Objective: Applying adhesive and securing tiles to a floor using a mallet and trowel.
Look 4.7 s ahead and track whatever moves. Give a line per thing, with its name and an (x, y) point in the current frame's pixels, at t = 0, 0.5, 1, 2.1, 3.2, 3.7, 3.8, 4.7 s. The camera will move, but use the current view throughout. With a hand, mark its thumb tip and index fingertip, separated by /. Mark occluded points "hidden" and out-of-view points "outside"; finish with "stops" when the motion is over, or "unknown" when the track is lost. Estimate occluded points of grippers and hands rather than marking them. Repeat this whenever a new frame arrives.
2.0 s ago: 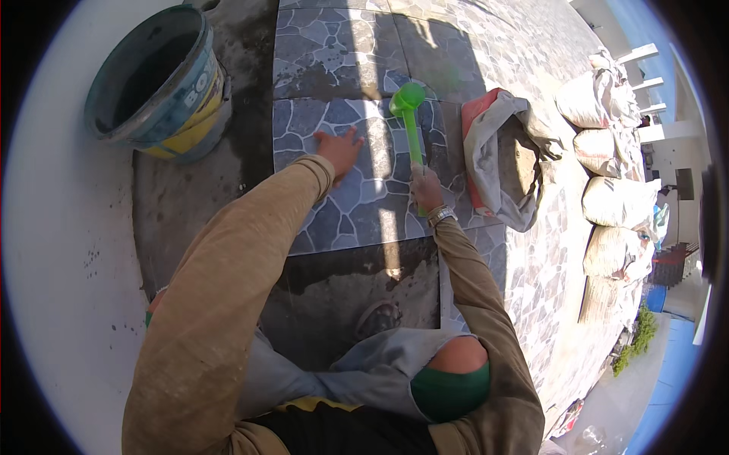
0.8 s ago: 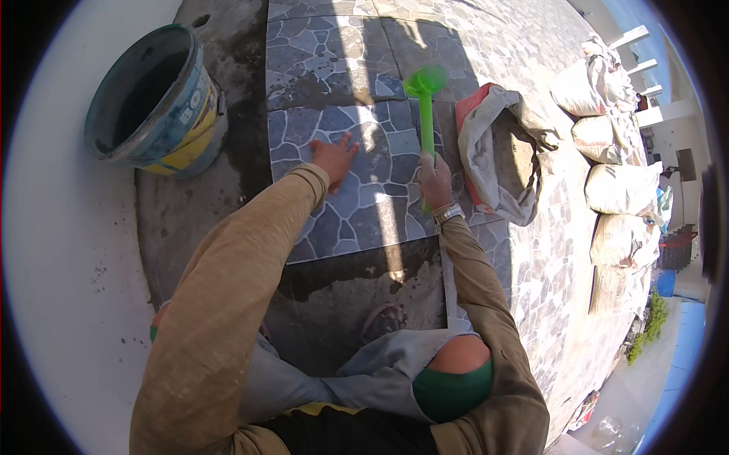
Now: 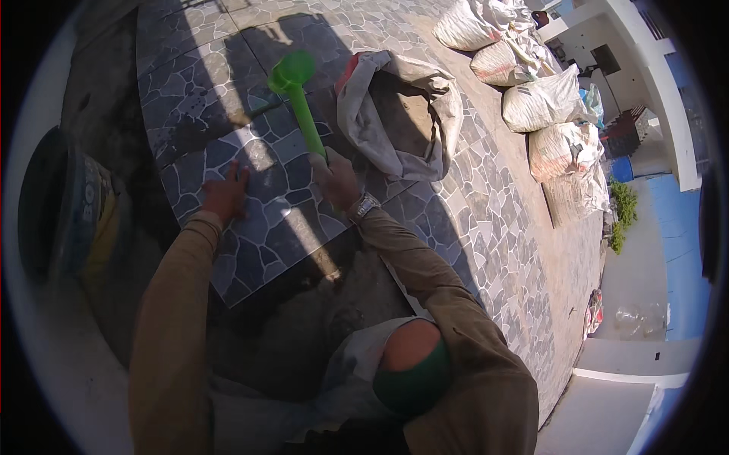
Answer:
green rubber mallet: (297, 97) (337, 110) (317, 77) (316, 92) (302, 170) (308, 209) (318, 202) (295, 235)
left hand: (244, 219)/(244, 169) (245, 209)/(251, 160) (250, 212)/(253, 162) (253, 210)/(255, 158) (223, 250)/(218, 196) (220, 249)/(222, 193) (220, 249)/(224, 193) (222, 239)/(232, 191)
right hand: (314, 157)/(316, 165) (342, 132)/(339, 152) (322, 142)/(320, 155) (323, 148)/(322, 162) (321, 224)/(323, 229) (333, 253)/(338, 253) (340, 250)/(343, 253) (314, 271)/(318, 271)

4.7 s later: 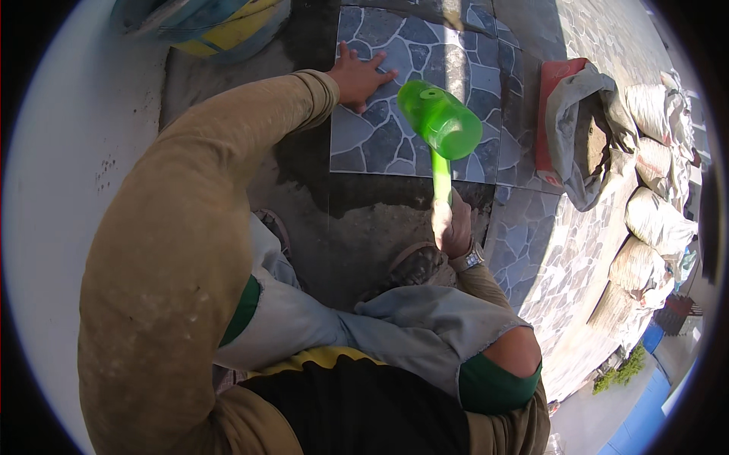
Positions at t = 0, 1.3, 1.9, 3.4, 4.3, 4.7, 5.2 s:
green rubber mallet: (440, 154) (479, 107) (420, 109) (417, 147) (460, 171) (473, 170) (484, 137)
left hand: (355, 108)/(396, 74) (354, 110)/(393, 73) (345, 121)/(364, 64) (345, 123)/(363, 65) (337, 121)/(393, 88) (352, 118)/(394, 86) (351, 122)/(393, 87)
right hand: (436, 198)/(435, 199) (466, 169)/(459, 180) (438, 165)/(436, 170) (429, 196)/(430, 200) (453, 218)/(451, 219) (464, 213)/(462, 219) (475, 194)/(468, 203)

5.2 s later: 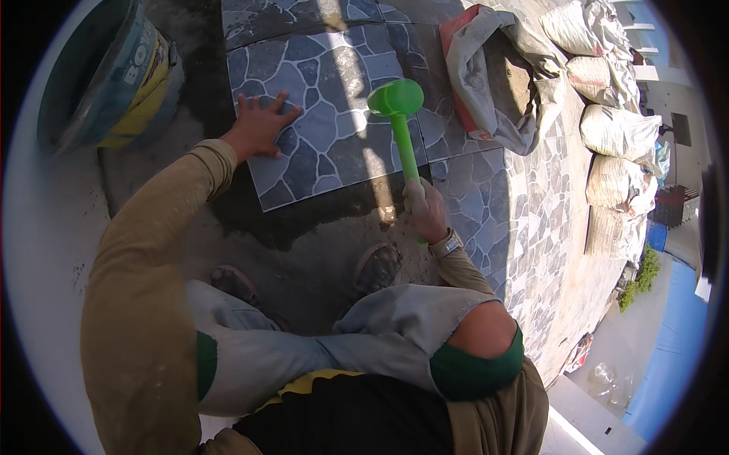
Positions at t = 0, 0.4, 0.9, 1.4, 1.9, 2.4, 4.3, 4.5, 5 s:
green rubber mallet: (399, 123) (414, 83) (395, 85) (435, 103) (380, 97) (413, 124) (327, 196) (316, 192) (321, 196)
left hand: (271, 157)/(299, 109) (274, 156)/(301, 107) (276, 155)/(302, 106) (275, 155)/(301, 105) (272, 156)/(299, 105) (275, 154)/(297, 103) (258, 148)/(257, 99) (256, 148)/(256, 100) (257, 147)/(251, 99)
right hand: (409, 182)/(407, 193) (408, 152)/(406, 166) (403, 146)/(407, 142) (427, 165)/(420, 180) (402, 145)/(400, 154) (412, 186)/(409, 192) (350, 228)/(357, 228) stops

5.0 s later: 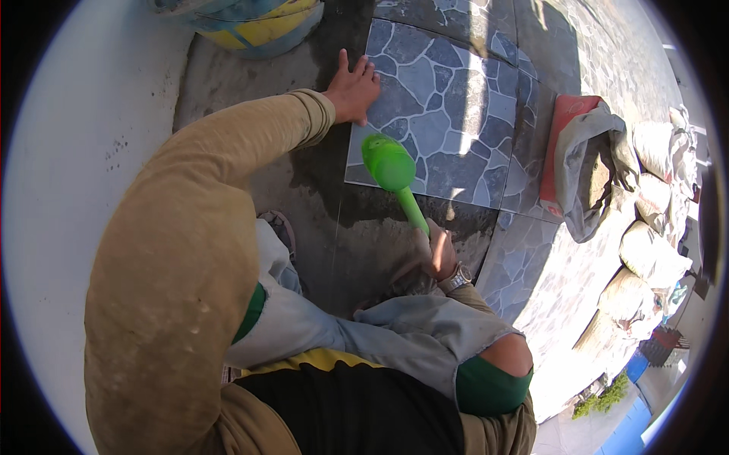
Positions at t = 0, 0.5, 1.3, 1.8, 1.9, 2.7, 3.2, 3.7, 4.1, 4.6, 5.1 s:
green rubber mallet: (403, 193) (432, 105) (447, 117) (427, 135) (437, 147) (397, 179) (421, 199) (400, 185) (434, 107) (475, 57) (443, 97)
left hand: (359, 119)/(374, 74) (356, 122)/(372, 75) (360, 121)/(374, 75) (356, 124)/(374, 81) (356, 123)/(373, 80) (358, 119)/(374, 82) (358, 122)/(375, 81) (356, 123)/(373, 78) (354, 122)/(371, 78) (362, 126)/(372, 81) (363, 124)/(367, 90)
right hand: (419, 233)/(423, 235) (437, 178)/(434, 185) (444, 167)/(436, 178) (432, 197)/(431, 202) (434, 202)/(433, 209) (418, 233)/(424, 232) (424, 234)/(428, 236) (420, 229)/(422, 231) (440, 178)/(441, 178) (478, 126)/(466, 143) (443, 165)/(444, 171)

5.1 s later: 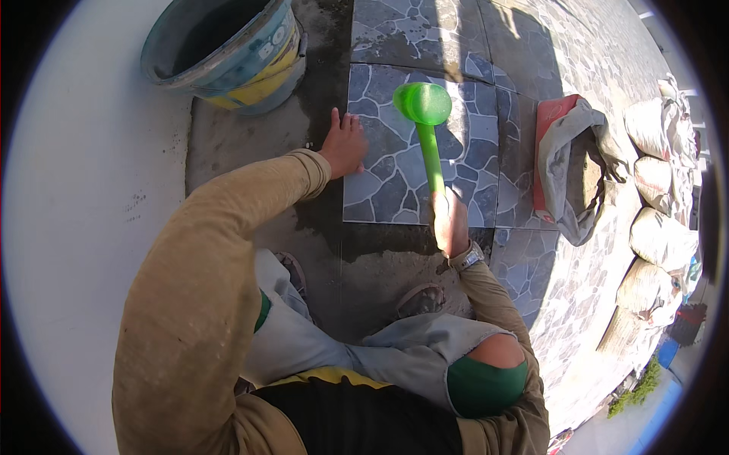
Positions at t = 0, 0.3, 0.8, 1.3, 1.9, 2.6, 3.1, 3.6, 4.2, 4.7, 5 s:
green rubber mallet: (426, 131) (418, 120) (407, 129) (426, 172) (440, 165) (414, 190) (424, 213) (409, 140) (401, 125) (439, 119) (450, 125)
left hand: (358, 165)/(358, 132) (356, 166)/(358, 143) (356, 167)/(355, 140) (366, 160)/(371, 140) (349, 169)/(356, 129) (352, 170)/(359, 134) (352, 170)/(360, 134) (349, 170)/(357, 135) (353, 172)/(360, 133) (355, 177)/(385, 130) (363, 175)/(401, 135)
right hand: (433, 195)/(435, 201) (436, 185)/(436, 188) (417, 181)/(420, 185) (444, 235)/(443, 225) (442, 236)/(436, 247) (431, 242)/(437, 245) (428, 250)/(432, 243) (422, 196)/(423, 203) (419, 173)/(420, 178) (440, 180)/(437, 191) (445, 178)/(444, 186)

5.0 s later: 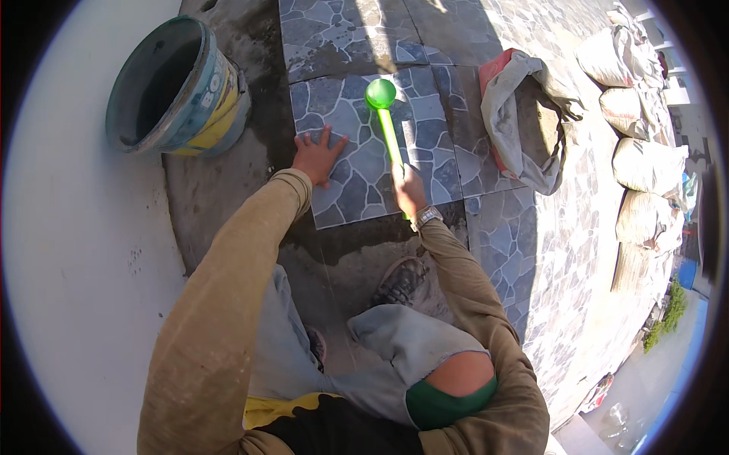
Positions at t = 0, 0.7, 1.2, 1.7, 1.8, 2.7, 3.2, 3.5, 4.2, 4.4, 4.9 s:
green rubber mallet: (384, 116) (347, 105) (378, 128) (399, 102) (414, 106) (427, 100) (441, 125) (423, 106) (420, 112) (412, 91) (430, 97)
left hand: (320, 185)/(344, 139) (317, 187)/(340, 139) (318, 188)/(339, 138) (313, 185)/(355, 148) (309, 186)/(358, 152) (325, 183)/(365, 147) (357, 182)/(370, 134) (351, 181)/(364, 133) (353, 177)/(369, 131) (348, 177)/(363, 130) (360, 180)/(373, 131)
right hand: (393, 166)/(396, 174) (371, 163)/(375, 157) (390, 175)/(391, 182) (404, 166)/(404, 172) (404, 168)/(400, 177) (415, 158)/(411, 166) (421, 174)/(415, 181) (410, 163)/(407, 165) (411, 172)/(411, 174) (405, 171)/(409, 161) (416, 149)/(418, 151)

